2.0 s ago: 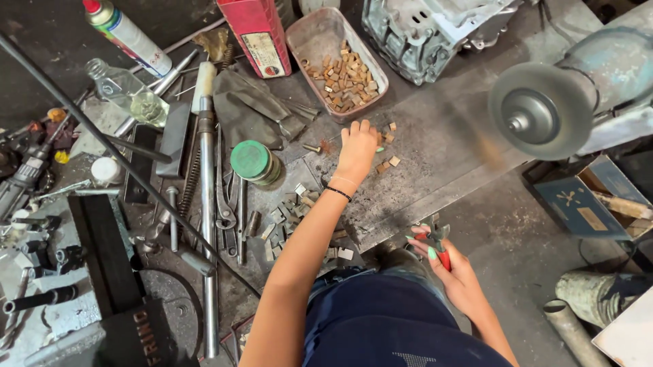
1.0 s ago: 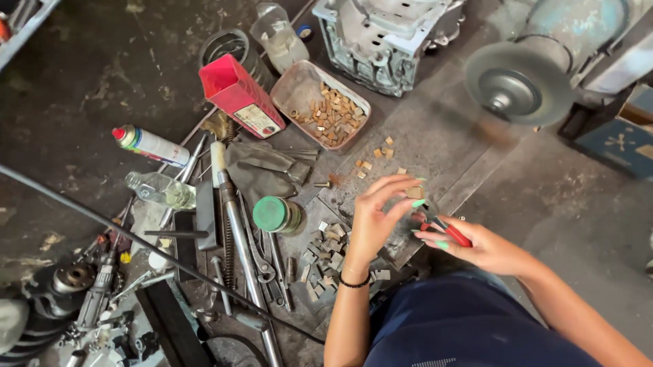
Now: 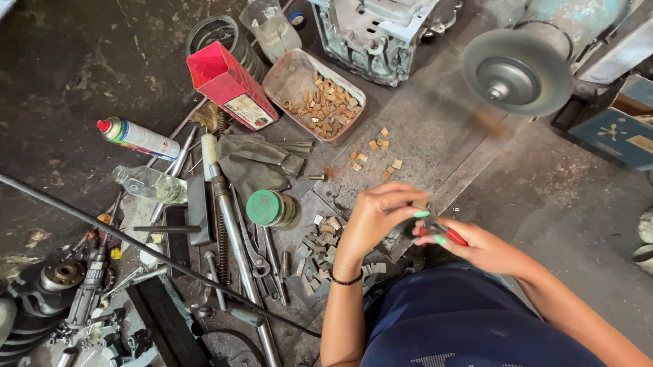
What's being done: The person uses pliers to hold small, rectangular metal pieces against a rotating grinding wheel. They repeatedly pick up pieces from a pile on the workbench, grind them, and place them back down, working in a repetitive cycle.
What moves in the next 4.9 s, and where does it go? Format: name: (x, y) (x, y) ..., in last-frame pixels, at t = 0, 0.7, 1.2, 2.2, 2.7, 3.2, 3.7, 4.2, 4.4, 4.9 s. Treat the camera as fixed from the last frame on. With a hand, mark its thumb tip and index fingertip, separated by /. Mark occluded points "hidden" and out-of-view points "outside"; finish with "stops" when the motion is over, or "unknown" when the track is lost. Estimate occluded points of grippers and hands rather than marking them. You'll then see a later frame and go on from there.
red-handled pliers: (439, 227) (516, 223) (587, 145) (571, 137) (575, 135) (572, 136) (574, 134) (629, 131) (585, 131) (590, 130)
small rectangular metal piece: (420, 204) (513, 153) (574, 118) (558, 113) (562, 110) (555, 114) (560, 112) (570, 106) (575, 103) (564, 108)
left hand: (420, 212)/(425, 193) (565, 197)/(581, 189) (627, 131)/(626, 144) (619, 123)/(621, 129) (622, 120)/(625, 126) (614, 123)/(620, 126) (610, 123)/(614, 128) outside (614, 120)/(606, 133) (642, 108)/(648, 122)
right hand: (435, 240)/(421, 230) (502, 253)/(504, 214) (562, 180)/(597, 141) (556, 180)/(592, 141) (557, 178)/(592, 142) (554, 179)/(590, 141) (555, 174)/(592, 138) (593, 137)/(617, 131) (549, 160)/(589, 127) (589, 169)/(644, 130)

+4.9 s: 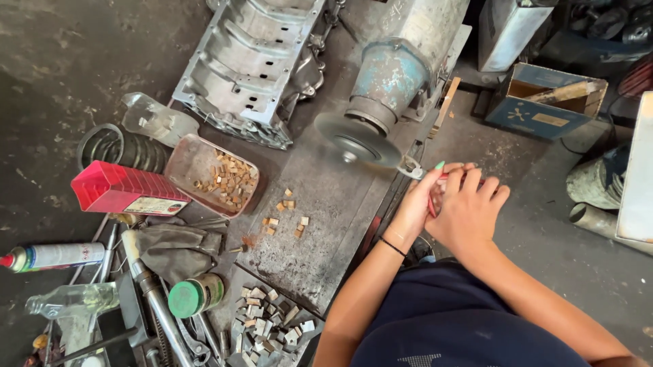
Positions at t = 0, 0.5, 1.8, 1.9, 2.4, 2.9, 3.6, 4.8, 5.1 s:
red-handled pliers: (423, 177) (425, 181) (425, 182) (425, 186) (428, 203) (405, 200) (403, 195) (450, 225) (435, 191)
small rectangular metal piece: (400, 162) (403, 162) (404, 163) (398, 169) (414, 167) (399, 164) (399, 162) (440, 213) (415, 172)
left hand: (448, 158)/(461, 165) (443, 160)/(458, 159) (435, 154)/(451, 152) (434, 160)/(452, 160) (454, 200)/(448, 189) (420, 197)/(407, 208) (418, 195)/(411, 207) (465, 230)/(456, 215) (454, 185)/(464, 175)
right hand: (436, 208)/(460, 172) (439, 199)/(458, 169) (436, 195)/(451, 163) (437, 205)/(451, 168) (435, 240)/(423, 220) (406, 231)/(392, 223) (401, 229)/(389, 222) (456, 264)/(427, 221) (443, 223)/(446, 180)

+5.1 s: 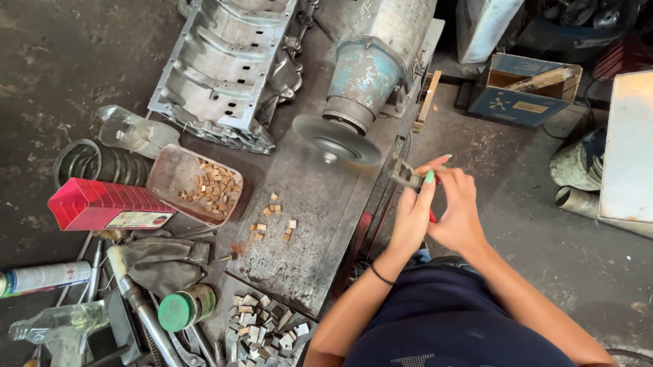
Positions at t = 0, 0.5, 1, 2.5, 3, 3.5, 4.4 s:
red-handled pliers: (416, 183) (414, 177) (406, 177) (369, 232) (353, 247) (350, 247) (377, 240)
small rectangular metal piece: (396, 166) (388, 162) (382, 163) (341, 250) (294, 297) (249, 342) hidden
left hand: (433, 176)/(442, 166) (430, 173)/(432, 169) (420, 175)/(422, 173) (330, 255)/(328, 245) (322, 279)/(321, 268) (256, 338)/(246, 337) (286, 248)/(275, 242)
right hand: (427, 214)/(427, 172) (422, 207)/(425, 171) (411, 206)/(414, 178) (384, 242)/(367, 216) (370, 245)/(336, 225) (357, 253)/(343, 238) (379, 250)/(367, 227)

